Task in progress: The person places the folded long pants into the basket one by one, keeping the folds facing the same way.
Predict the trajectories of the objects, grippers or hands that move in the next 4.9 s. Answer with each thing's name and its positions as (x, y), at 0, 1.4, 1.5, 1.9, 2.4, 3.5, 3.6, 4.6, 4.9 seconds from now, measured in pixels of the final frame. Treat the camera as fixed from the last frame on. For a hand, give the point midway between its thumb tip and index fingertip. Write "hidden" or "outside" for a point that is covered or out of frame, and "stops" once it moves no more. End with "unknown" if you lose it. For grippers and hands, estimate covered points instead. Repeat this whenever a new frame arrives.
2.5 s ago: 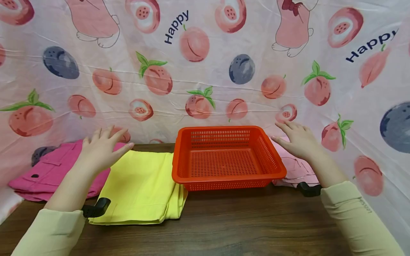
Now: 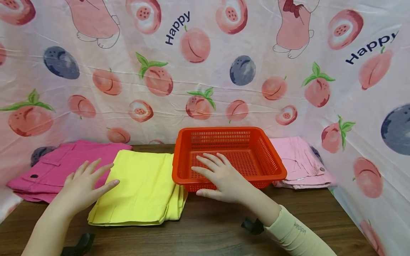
left hand: (110, 173) (111, 177) (111, 177) (110, 177) (106, 175) (104, 180) (106, 181) (111, 185) (112, 185)
right hand: (187, 179) (160, 215) (160, 216) (160, 216) (162, 209) (165, 201) (166, 200) (160, 196) (156, 198)

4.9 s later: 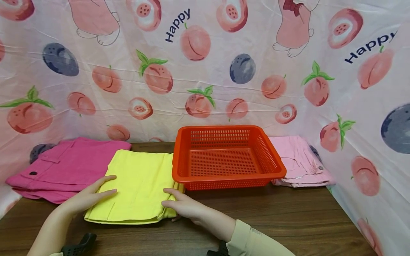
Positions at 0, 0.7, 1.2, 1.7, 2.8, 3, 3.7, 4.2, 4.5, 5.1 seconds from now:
folded yellow pants: (137, 186) (134, 186) (128, 185) (119, 184) (112, 170) (112, 168) (124, 158) (142, 150) (158, 147) (176, 142)
left hand: (111, 183) (108, 181) (102, 178) (93, 175) (80, 163) (80, 162) (91, 153) (108, 145) (123, 141) (141, 137)
right hand: (155, 196) (147, 195) (144, 194) (136, 192) (132, 177) (133, 176) (145, 165) (162, 156) (177, 150) (196, 145)

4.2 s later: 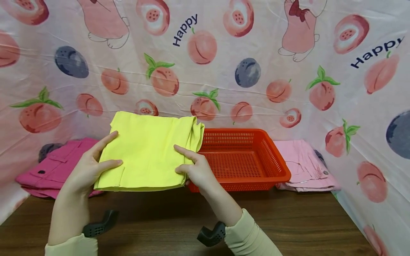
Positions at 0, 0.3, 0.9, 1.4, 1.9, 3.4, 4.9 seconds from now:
folded yellow pants: (149, 151) (164, 148) (182, 144) (196, 143) (210, 142) (232, 137) (232, 151)
left hand: (115, 145) (130, 141) (147, 138) (159, 137) (174, 138) (186, 131) (192, 139)
right hand: (168, 157) (182, 152) (201, 147) (214, 144) (229, 144) (251, 141) (235, 153)

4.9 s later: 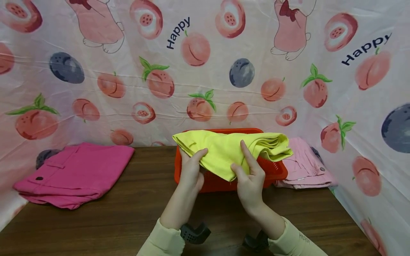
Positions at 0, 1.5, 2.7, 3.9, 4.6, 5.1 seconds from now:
folded yellow pants: (227, 151) (210, 148) (212, 151) (224, 151) (230, 150) (226, 152)
left hand: (188, 140) (165, 132) (161, 130) (175, 134) (189, 142) (186, 140)
right hand: (230, 153) (251, 135) (241, 143) (244, 142) (255, 133) (248, 138)

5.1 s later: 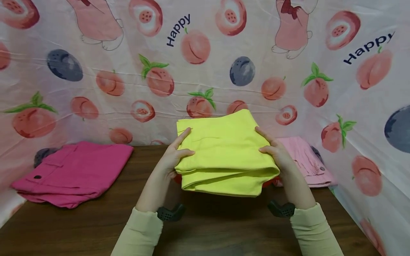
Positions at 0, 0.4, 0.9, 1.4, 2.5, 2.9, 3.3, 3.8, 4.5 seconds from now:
left hand: (186, 139) (189, 136) (191, 131) (194, 132) (197, 145) (197, 147) (197, 149) (197, 153) (199, 157)
right hand: (248, 137) (250, 138) (253, 133) (251, 133) (247, 146) (246, 148) (244, 151) (243, 155) (239, 159)

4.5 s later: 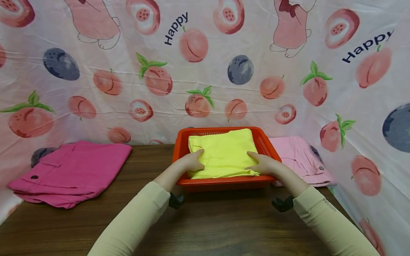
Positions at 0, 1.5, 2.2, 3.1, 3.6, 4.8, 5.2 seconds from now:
left hand: (197, 157) (203, 167) (203, 166) (204, 154) (204, 145) stops
right hand: (238, 159) (237, 167) (236, 167) (238, 152) (233, 139) (229, 146) (229, 148)

